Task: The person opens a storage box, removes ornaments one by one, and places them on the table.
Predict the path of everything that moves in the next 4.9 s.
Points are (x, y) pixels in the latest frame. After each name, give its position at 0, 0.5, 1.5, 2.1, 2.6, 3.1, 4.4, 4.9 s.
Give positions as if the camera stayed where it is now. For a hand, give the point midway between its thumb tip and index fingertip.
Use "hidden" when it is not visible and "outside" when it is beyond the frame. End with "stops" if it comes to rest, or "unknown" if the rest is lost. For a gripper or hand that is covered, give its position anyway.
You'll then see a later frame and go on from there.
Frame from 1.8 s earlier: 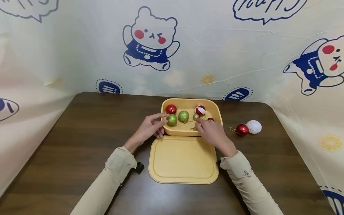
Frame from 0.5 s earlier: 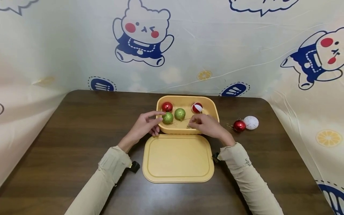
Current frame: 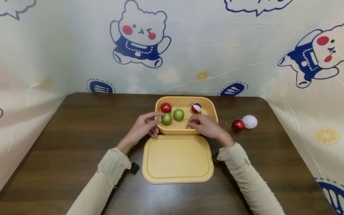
small gold ornament: (189, 127) (189, 126) hidden hidden hidden (229, 107) (231, 119) (230, 119)
right hand: (183, 125) (182, 124) (193, 116) (197, 113) (204, 113) (223, 105) (226, 115) (223, 113)

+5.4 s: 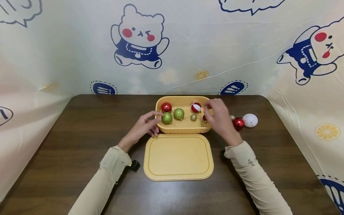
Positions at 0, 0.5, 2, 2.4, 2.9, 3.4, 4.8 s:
red and white ornament: (196, 107) (196, 107) (187, 115) (192, 118) (192, 118) (192, 118) (201, 108)
right hand: (200, 108) (184, 117) (180, 114) (181, 118) (182, 118) (182, 118) (192, 107)

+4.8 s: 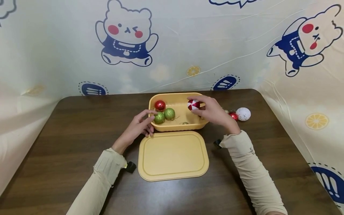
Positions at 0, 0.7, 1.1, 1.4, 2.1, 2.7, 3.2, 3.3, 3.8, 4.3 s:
red and white ornament: (193, 105) (205, 100) (208, 100) (214, 100) (217, 100) (227, 98) (241, 100) (242, 101) (233, 107) (233, 108)
right hand: (185, 104) (197, 100) (201, 99) (206, 98) (211, 99) (220, 96) (235, 98) (236, 98) (231, 104) (231, 105)

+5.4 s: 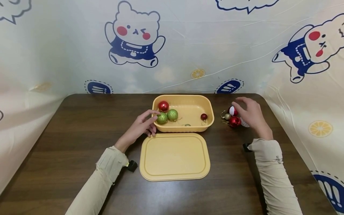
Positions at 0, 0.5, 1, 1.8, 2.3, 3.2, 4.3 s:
small dark red ornament: (204, 116) (204, 116) hidden hidden (201, 121) (202, 120) (214, 107)
right hand: (229, 101) (205, 107) (193, 117) (193, 122) (193, 122) (192, 122) (206, 106)

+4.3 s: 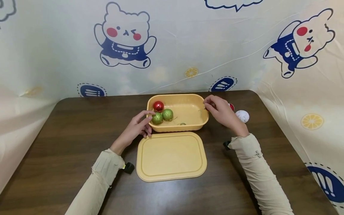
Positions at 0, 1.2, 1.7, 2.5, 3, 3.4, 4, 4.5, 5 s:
small dark red ornament: (208, 106) (210, 106) (216, 107) (232, 104) (237, 104) (239, 105) (239, 108) (234, 110) (235, 110)
right hand: (199, 105) (203, 107) (209, 106) (226, 103) (231, 105) (235, 104) (234, 106) (230, 109) (232, 106)

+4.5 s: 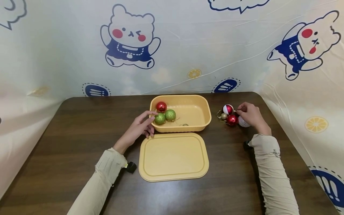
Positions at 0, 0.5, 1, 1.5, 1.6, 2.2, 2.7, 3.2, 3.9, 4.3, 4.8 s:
green glitter ornament: (170, 115) (170, 115) (170, 115) (170, 115) (170, 115) (170, 115) (170, 116) (174, 120) stops
right hand: (233, 110) (235, 108) (221, 101) (195, 108) (191, 109) (167, 115) (167, 113) (167, 119) stops

